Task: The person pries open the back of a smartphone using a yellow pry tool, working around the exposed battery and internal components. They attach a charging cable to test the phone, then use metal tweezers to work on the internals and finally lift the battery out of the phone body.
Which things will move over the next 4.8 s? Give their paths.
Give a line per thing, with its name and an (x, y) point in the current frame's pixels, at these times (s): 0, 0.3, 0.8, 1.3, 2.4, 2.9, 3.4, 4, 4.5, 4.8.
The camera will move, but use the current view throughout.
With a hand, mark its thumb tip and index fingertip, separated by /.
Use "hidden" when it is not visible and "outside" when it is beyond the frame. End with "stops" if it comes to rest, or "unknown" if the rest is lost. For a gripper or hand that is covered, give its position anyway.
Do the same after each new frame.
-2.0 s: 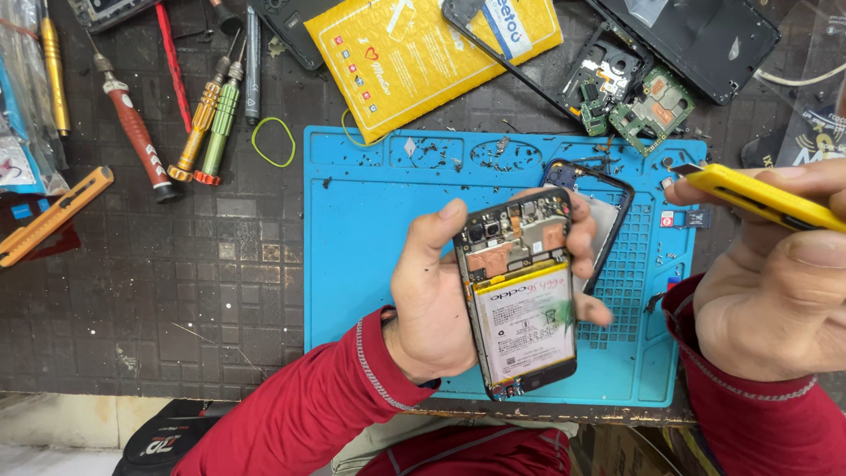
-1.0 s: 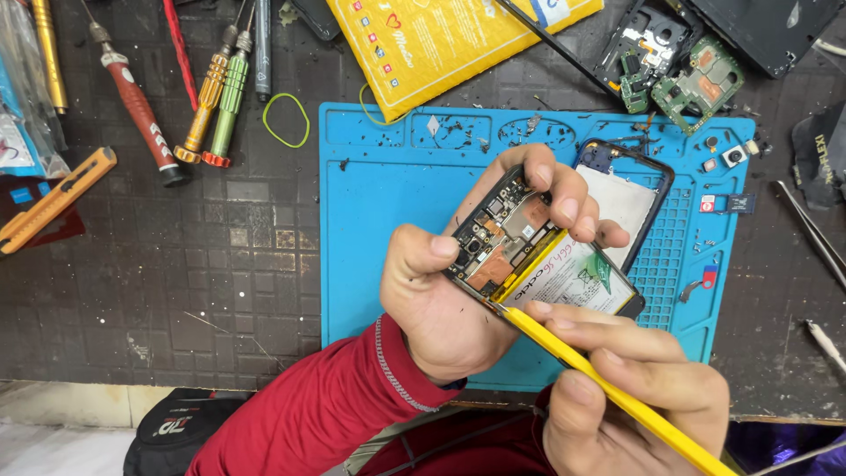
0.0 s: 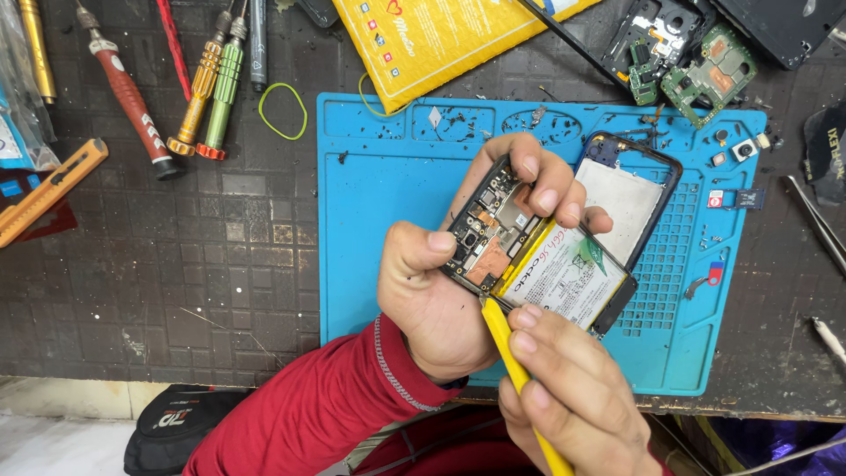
opened smartphone with exposed battery: (535, 254) (532, 253) (530, 250) (541, 247) (544, 272) (543, 279) (543, 280) (539, 278) (540, 300) (538, 302)
yellow utility knife: (524, 383) (509, 380) (552, 385) (560, 392) (733, 323) (745, 240) (699, 205) (784, 219) (784, 223) (650, 271)
left hand: (436, 233)/(511, 211) (434, 236)/(500, 205) (434, 234)/(503, 202) (434, 227)/(537, 187) (447, 217)/(570, 179) (450, 214)/(577, 191) (460, 217)/(571, 209) (446, 165)/(567, 208) (453, 149)/(583, 203) (445, 145)/(579, 213)
right hand: (497, 377)/(531, 383) (483, 379)/(516, 392) (522, 371)/(556, 368) (505, 388)/(555, 374) (671, 292)/(728, 285) (716, 235)/(717, 229) (693, 205)/(660, 204) (823, 230)/(793, 221) (722, 187)/(745, 145) (617, 254)/(616, 201)

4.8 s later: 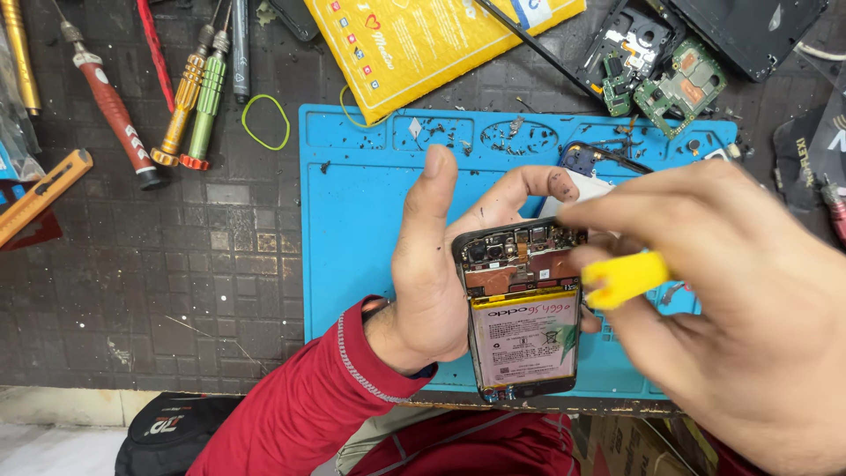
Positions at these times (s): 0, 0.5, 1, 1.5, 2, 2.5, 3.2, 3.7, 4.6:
opened smartphone with exposed battery: (520, 308) (519, 310) (522, 313) (523, 306) (519, 305) (551, 218) (506, 283) (502, 329) (503, 245)
yellow utility knife: (625, 278) (603, 234) (600, 209) (614, 208) (656, 234) (718, 240) (650, 301) (646, 332) hidden
left hand: (427, 154)/(560, 220) (439, 156)/(562, 213) (461, 156)/(555, 208) (475, 149)/(556, 226) (512, 206)/(584, 238) (549, 274)/(595, 216) (390, 436)/(549, 222) (464, 346)/(498, 265) (460, 119)/(482, 171)
right hand: (595, 260)/(592, 209) (574, 253)/(586, 204) (584, 249)/(587, 221) (584, 240)/(588, 221) (566, 260)/(584, 229) (586, 222)/(609, 203) (554, 259)/(569, 251) (571, 253)/(625, 223) (788, 270)/(804, 265)

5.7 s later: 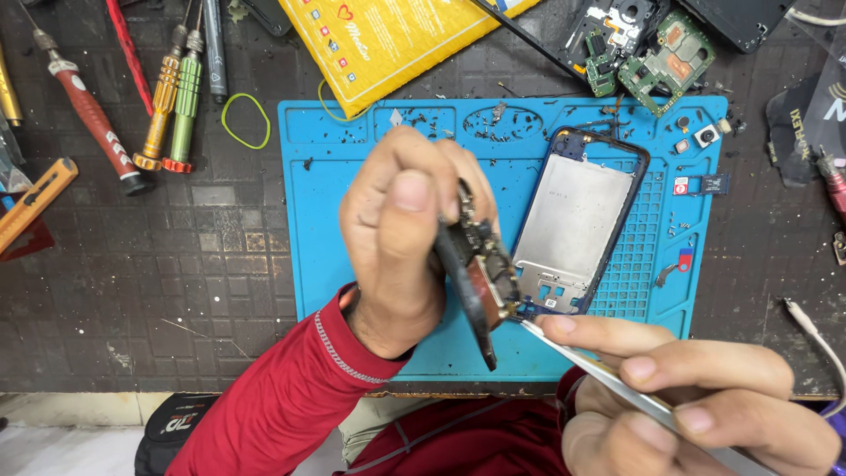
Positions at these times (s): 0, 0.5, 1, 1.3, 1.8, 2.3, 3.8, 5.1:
opened smartphone with exposed battery: (473, 278) (430, 281) (446, 288) (450, 297) (428, 309) (429, 306) (471, 296) (464, 297)
metal tweezers: (628, 394) (557, 414) (521, 420) (535, 421) (535, 432) (516, 437) (552, 415) (530, 417)
left hand: (416, 186)/(441, 213) (368, 197)/(419, 236) (390, 231)/(435, 245) (386, 244)/(438, 253) (377, 241)/(424, 264) (374, 238)/(426, 266) (410, 241)/(454, 248) (393, 247)/(446, 245)
right hand: (665, 384)/(692, 388) (595, 431)/(642, 432) (555, 434)/(549, 402) (582, 416)/(546, 382) (581, 443)/(547, 411) (563, 451)/(563, 442) (619, 453)/(554, 389) (569, 453)/(522, 396)

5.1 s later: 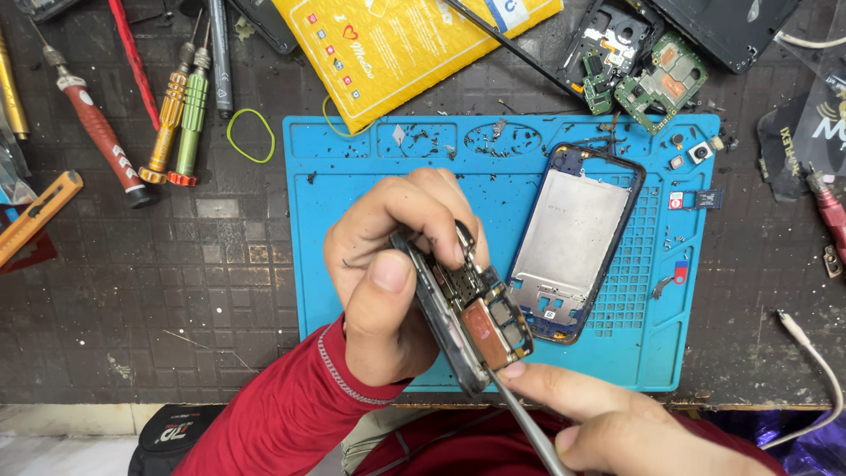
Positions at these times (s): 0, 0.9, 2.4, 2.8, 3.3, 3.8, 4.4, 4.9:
opened smartphone with exposed battery: (465, 311) (495, 248) (503, 272) (500, 277) (501, 280) (503, 281) (510, 275) (507, 257)
metal tweezers: (529, 426) (686, 295) (674, 365) (628, 378) (623, 381) (628, 377) (682, 343) (689, 267)
left hand: (397, 262)/(447, 258) (419, 164)/(453, 184) (443, 161)/(481, 206) (446, 168)/(487, 222) (450, 178)/(492, 226) (454, 179)/(495, 221) (457, 175)/(495, 212) (454, 143)/(493, 181)
right hand: (567, 463)/(521, 404) (626, 303)/(683, 266) (690, 363)/(626, 329) (672, 389)/(604, 347) (671, 386)/(610, 354) (678, 382)/(628, 348) (633, 334)/(676, 317) (640, 278)/(685, 248)

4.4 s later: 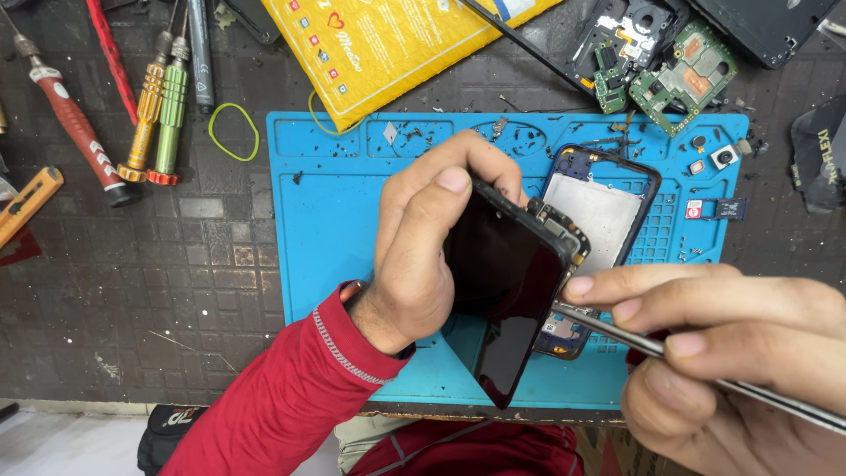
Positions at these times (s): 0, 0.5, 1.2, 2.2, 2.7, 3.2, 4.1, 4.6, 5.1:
opened smartphone with exposed battery: (509, 284) (508, 263) (513, 260) (510, 262) (495, 267) (499, 268) (498, 279) (498, 288) (450, 285)
metal tweezers: (694, 365) (700, 296) (702, 303) (705, 320) (756, 360) (751, 354) (700, 238) (651, 264) (644, 217)
left hand: (453, 177)/(495, 215) (453, 141)/(495, 181) (462, 136)/(507, 167) (460, 140)/(505, 174) (447, 142)/(488, 174) (452, 139)/(493, 176) (467, 155)/(503, 188) (490, 155)/(530, 141) (475, 150)/(487, 199)
right hand: (641, 351)/(689, 338) (649, 296)/(702, 263) (649, 291)/(703, 255) (651, 292)/(701, 264) (621, 307)/(677, 278) (627, 306)/(693, 274) (592, 233)/(626, 195) (553, 237)/(590, 206) (533, 224)/(585, 173)

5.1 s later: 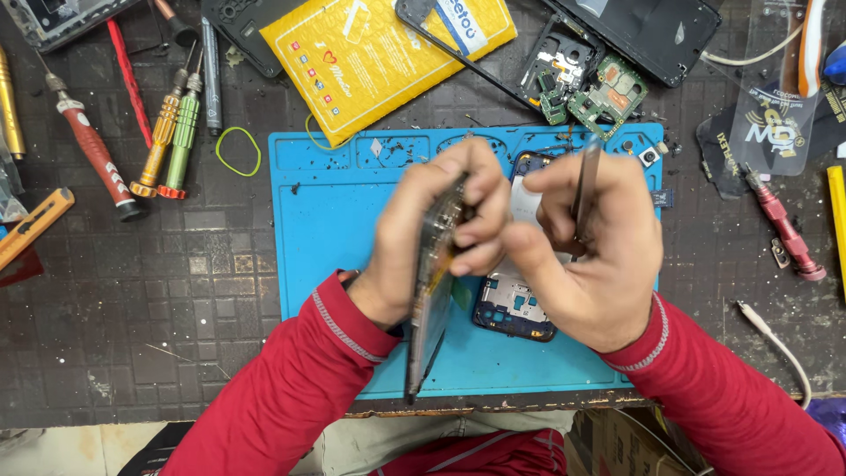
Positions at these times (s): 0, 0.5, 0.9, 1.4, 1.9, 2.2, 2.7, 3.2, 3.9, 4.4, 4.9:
opened smartphone with exposed battery: (434, 284) (384, 290) (376, 291) (456, 224) (475, 215) (504, 241) (520, 256) (528, 265) stops
metal tweezers: (584, 192) (508, 254) (473, 276) (566, 215) (720, 97) (772, 56) (765, 90) (765, 90) (765, 90) hidden hidden
left hand: (448, 163)/(462, 205) (383, 151)/(393, 184) (408, 186)/(389, 198) (328, 122)/(494, 121) (388, 144)/(521, 153) (439, 171)/(558, 192) (481, 202)/(569, 214) (500, 221)/(572, 229) (501, 230)/(567, 235) (496, 223)/(570, 246) (492, 220)/(565, 222)
right hand: (503, 224)/(541, 177) (466, 304)/(464, 283) (455, 337)/(458, 319) (521, 273)/(518, 277) (815, 90)/(786, 103) (797, 91)/(793, 88) (570, 192)/(588, 169) (582, 203)/(607, 188) (584, 206)/(618, 197) (580, 212)/(612, 197) (584, 210)/(600, 192)

